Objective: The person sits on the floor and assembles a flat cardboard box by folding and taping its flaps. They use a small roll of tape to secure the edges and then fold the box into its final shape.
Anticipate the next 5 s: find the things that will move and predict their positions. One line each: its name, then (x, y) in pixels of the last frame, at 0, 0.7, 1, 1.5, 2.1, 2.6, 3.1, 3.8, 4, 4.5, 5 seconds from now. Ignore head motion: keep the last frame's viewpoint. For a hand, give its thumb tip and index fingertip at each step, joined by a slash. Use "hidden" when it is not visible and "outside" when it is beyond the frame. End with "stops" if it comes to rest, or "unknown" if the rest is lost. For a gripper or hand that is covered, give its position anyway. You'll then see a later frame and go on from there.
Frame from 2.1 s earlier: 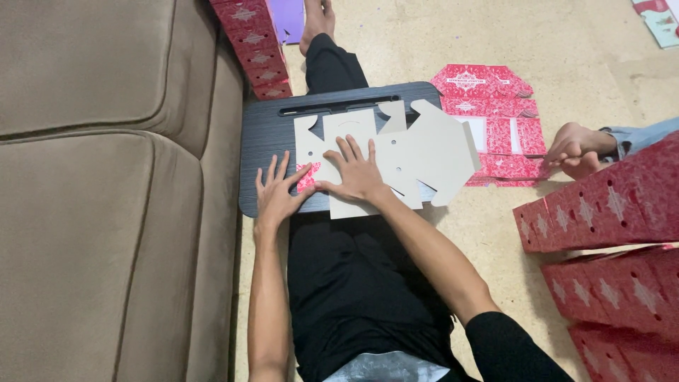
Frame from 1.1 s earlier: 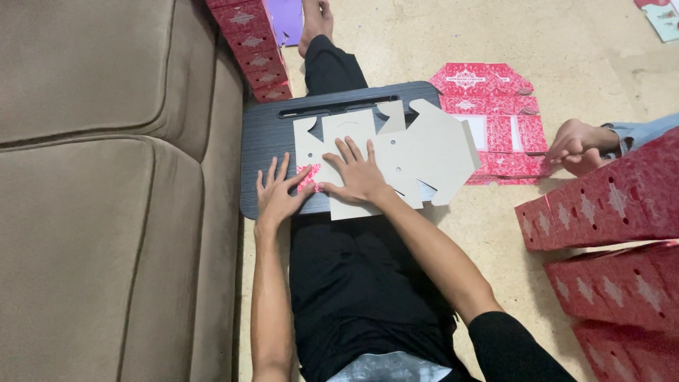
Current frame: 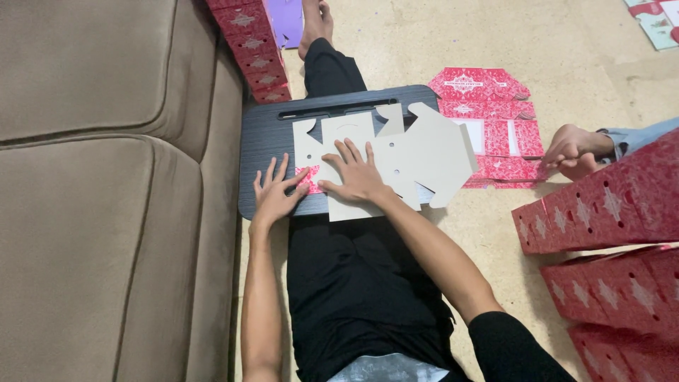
left hand: (309, 186)/(310, 170) (306, 188)/(311, 170) (307, 184)/(311, 171) (304, 190)/(311, 170) (309, 190)/(310, 172) (301, 190)/(309, 171) (309, 188)/(309, 171) (312, 189)/(307, 173) (310, 189)/(307, 173) (279, 168)/(283, 153) (316, 132)/(301, 114)

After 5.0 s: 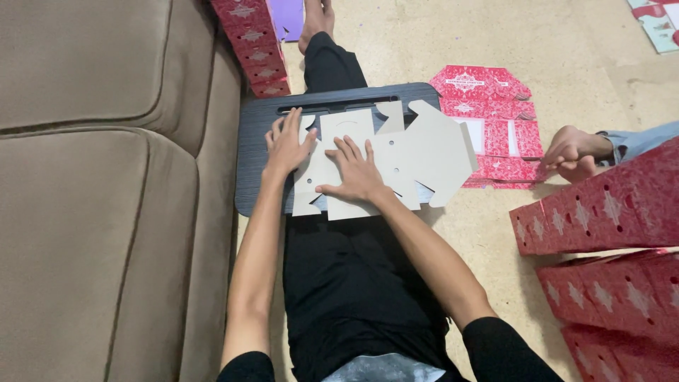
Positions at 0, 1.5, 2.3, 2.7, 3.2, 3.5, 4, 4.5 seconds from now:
left hand: (316, 128)/(301, 110) (320, 174)/(314, 166) (317, 175)/(311, 165) (317, 175)/(303, 153) (316, 179)/(302, 153) (315, 177)/(302, 153) (317, 176)/(303, 154) (311, 172)/(302, 154)
right hand: (311, 189)/(326, 152) (322, 163)/(324, 150) (313, 161)/(305, 152) (317, 160)/(316, 144) (312, 165)/(303, 151) (320, 162)/(306, 150) (307, 163)/(304, 147) (317, 153)/(311, 148)

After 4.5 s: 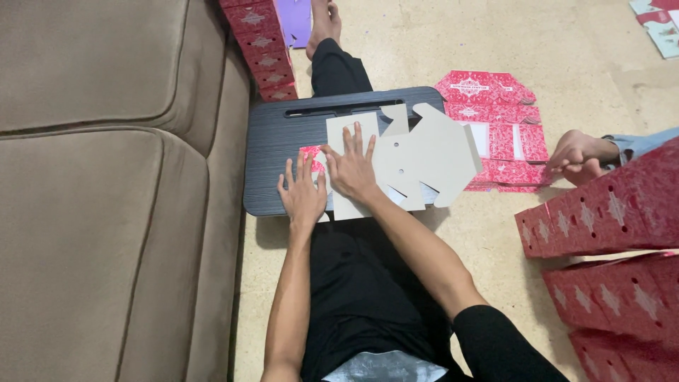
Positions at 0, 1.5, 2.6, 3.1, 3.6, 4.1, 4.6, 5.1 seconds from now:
left hand: (321, 173)/(312, 156) (324, 179)/(312, 161) (325, 176)/(313, 161) (325, 175)/(312, 161) (325, 176)/(312, 163) (325, 176)/(312, 162) (325, 175)/(311, 160) (330, 181)/(296, 160)
right hand: (327, 154)/(321, 150) (313, 166)/(314, 151) (320, 161)/(317, 153) (322, 159)/(318, 146) (330, 155)/(325, 151) (319, 160)/(315, 153) (333, 153)/(326, 150) (389, 173)/(383, 163)

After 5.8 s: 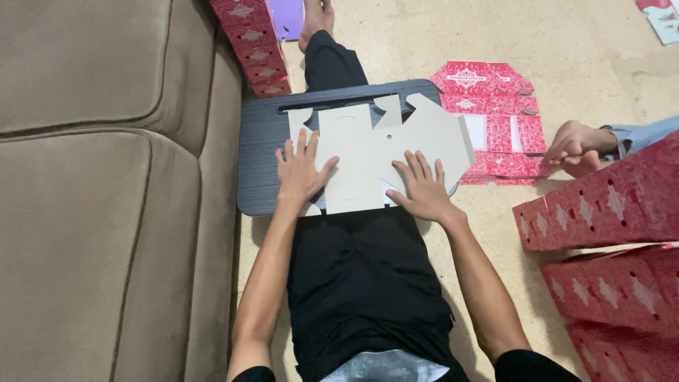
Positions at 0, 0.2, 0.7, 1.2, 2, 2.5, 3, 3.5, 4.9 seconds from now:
red patterned cardboard box with plain beige inside: (376, 154) (375, 153) (375, 152) (375, 149) (374, 146) (375, 146) (372, 139) (368, 138) (357, 135)
left hand: (338, 155)/(317, 135) (369, 213)/(364, 160) (345, 173)/(341, 161) (347, 166)/(340, 168) (346, 164)/(333, 173) (347, 164)/(333, 173) (350, 170)/(339, 172) (349, 172)/(339, 172) (351, 171)/(335, 177)
right hand: (387, 190)/(393, 163) (387, 190)/(393, 161) (394, 207)/(392, 163) (399, 183)/(395, 174) (395, 164)/(401, 157) (392, 166)/(389, 149) (364, 164)/(354, 141) (357, 171)/(344, 156) (368, 175)/(354, 150)

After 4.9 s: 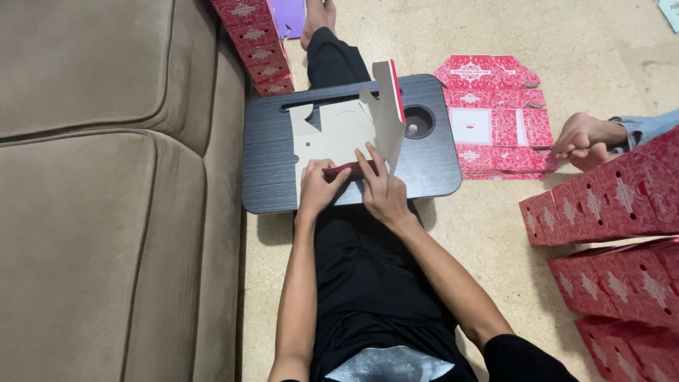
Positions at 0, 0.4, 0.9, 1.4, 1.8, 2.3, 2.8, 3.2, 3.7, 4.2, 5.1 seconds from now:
left hand: (353, 171)/(337, 177) (351, 172)/(338, 176) (343, 220)/(322, 179) (302, 222)/(307, 210) (312, 205)/(310, 199) (330, 190)/(326, 176) (339, 177)/(337, 163) (334, 176)/(330, 169) (337, 173)/(333, 166) stops
right hand: (369, 176)/(355, 150) (367, 167)/(353, 158) (368, 167)/(353, 162) (371, 168)/(362, 163) (368, 169)/(358, 162) (365, 174)/(356, 166) (366, 173)/(352, 165) (368, 170)/(352, 165) (366, 171)/(351, 164) (368, 172)/(349, 162) (362, 174)/(356, 172)

